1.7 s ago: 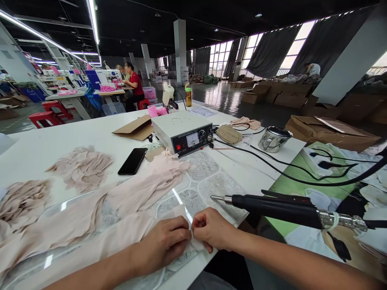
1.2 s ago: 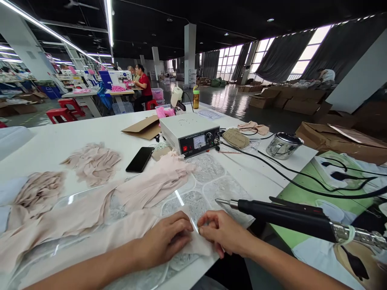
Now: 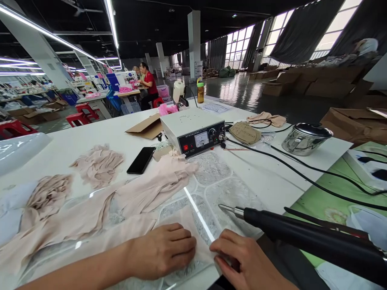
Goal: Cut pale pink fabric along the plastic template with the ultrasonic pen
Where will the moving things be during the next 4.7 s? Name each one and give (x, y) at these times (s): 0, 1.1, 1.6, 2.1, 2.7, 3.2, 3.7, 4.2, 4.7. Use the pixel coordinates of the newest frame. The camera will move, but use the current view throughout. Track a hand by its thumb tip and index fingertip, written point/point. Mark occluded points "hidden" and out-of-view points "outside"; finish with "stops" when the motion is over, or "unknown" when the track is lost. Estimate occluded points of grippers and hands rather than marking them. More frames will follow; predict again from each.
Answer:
black ultrasonic pen with metal tip: (302, 238) (302, 238) (302, 238) (302, 238) (302, 238) (310, 238) (289, 262) (273, 254) (275, 252)
pale pink fabric piece: (151, 226) (153, 236) (155, 234) (152, 231) (154, 227) (155, 229) (144, 233) stops
left hand: (192, 258)/(196, 258) (188, 272)/(208, 262) (190, 268)/(209, 262) (188, 261)/(206, 254) (188, 267)/(207, 259) (187, 266)/(206, 261) stops
right hand: (219, 256)/(210, 260) (227, 268)/(217, 271) (190, 214)/(187, 208) (180, 210)/(182, 200) (220, 235)/(219, 242) (285, 219)/(286, 199) (296, 252)/(277, 236) (270, 246)/(259, 233) (271, 243)/(258, 234)

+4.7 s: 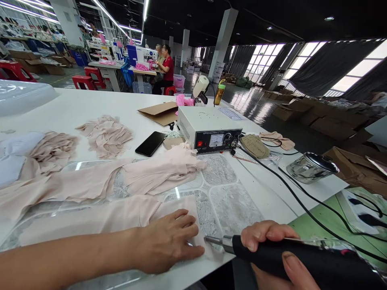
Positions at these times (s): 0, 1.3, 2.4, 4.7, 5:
black ultrasonic pen with metal tip: (293, 259) (310, 243) hidden hidden hidden
pale pink fabric piece: (148, 211) (156, 210) (166, 220) (88, 225) (80, 189)
left hand: (184, 252)/(202, 251) (185, 253)/(206, 252) (164, 236)/(175, 231) (52, 223)/(53, 221) (48, 185)/(51, 176)
right hand: (286, 250)/(273, 239) (269, 230)/(260, 225) (234, 266)/(231, 251) (126, 196)/(139, 201) (110, 166)/(117, 167)

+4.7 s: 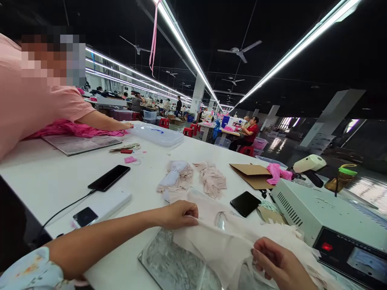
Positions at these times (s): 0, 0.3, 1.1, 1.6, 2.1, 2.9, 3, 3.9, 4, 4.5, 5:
pale pink fabric piece: (215, 246) (204, 208) (267, 245) (262, 241) (263, 243) (265, 244) (265, 243) outside outside outside outside
left hand: (196, 223)/(195, 222) (194, 194)/(194, 188) (256, 234)/(255, 226) (253, 232)/(253, 225) unknown
right hand: (253, 246)/(257, 261) (229, 204)/(232, 207) (309, 270)/(304, 263) (281, 257)/(280, 249) (276, 253)/(279, 245) (278, 263)/(278, 246) (275, 261)/(276, 244) outside outside outside outside

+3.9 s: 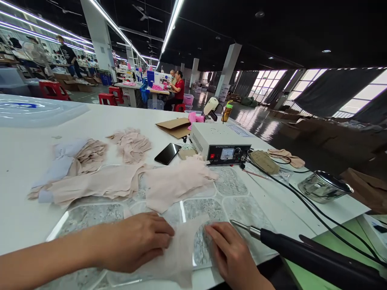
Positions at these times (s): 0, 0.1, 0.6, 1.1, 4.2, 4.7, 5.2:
black ultrasonic pen with metal tip: (308, 259) (308, 259) (308, 259) (308, 259) (296, 250) (279, 233) (276, 231)
pale pink fabric piece: (172, 248) (171, 250) (170, 241) (170, 240) (165, 243) (164, 247) (165, 247)
right hand: (218, 239)/(203, 228) (217, 236)/(202, 224) (224, 234)/(213, 218) (225, 235)/(213, 224) (316, 247)/(300, 232) (282, 226)/(271, 218) (276, 225)/(268, 219)

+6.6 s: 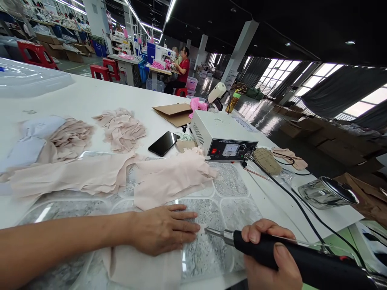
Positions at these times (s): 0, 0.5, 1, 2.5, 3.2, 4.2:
black ultrasonic pen with metal tip: (284, 255) (282, 253) (270, 247) (281, 257) (323, 275) outside
pale pink fabric piece: (150, 256) (148, 260) (147, 260) (149, 258) (168, 251) (169, 241)
left hand: (184, 247)/(197, 242) (177, 250)/(192, 245) (176, 251)/(190, 247) (177, 246)/(189, 239) (174, 242)/(184, 241) (164, 257)/(182, 250)
right hand: (278, 243)/(272, 236) (277, 240)/(271, 234) (260, 235)/(255, 228) (272, 245)/(268, 239) (295, 253)/(293, 244) (311, 287)/(305, 275)

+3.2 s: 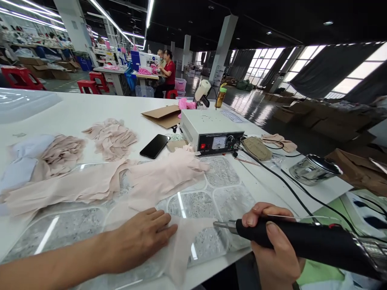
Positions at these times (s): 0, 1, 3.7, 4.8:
black ultrasonic pen with metal tip: (293, 240) (299, 264) hidden hidden
pale pink fabric piece: (163, 244) (164, 235) (160, 239) (159, 241)
left hand: (169, 235)/(179, 233) (160, 249)/(177, 242) outside/(194, 252) outside/(193, 259)
right hand: (271, 225)/(269, 219) (281, 251)/(276, 242) unknown

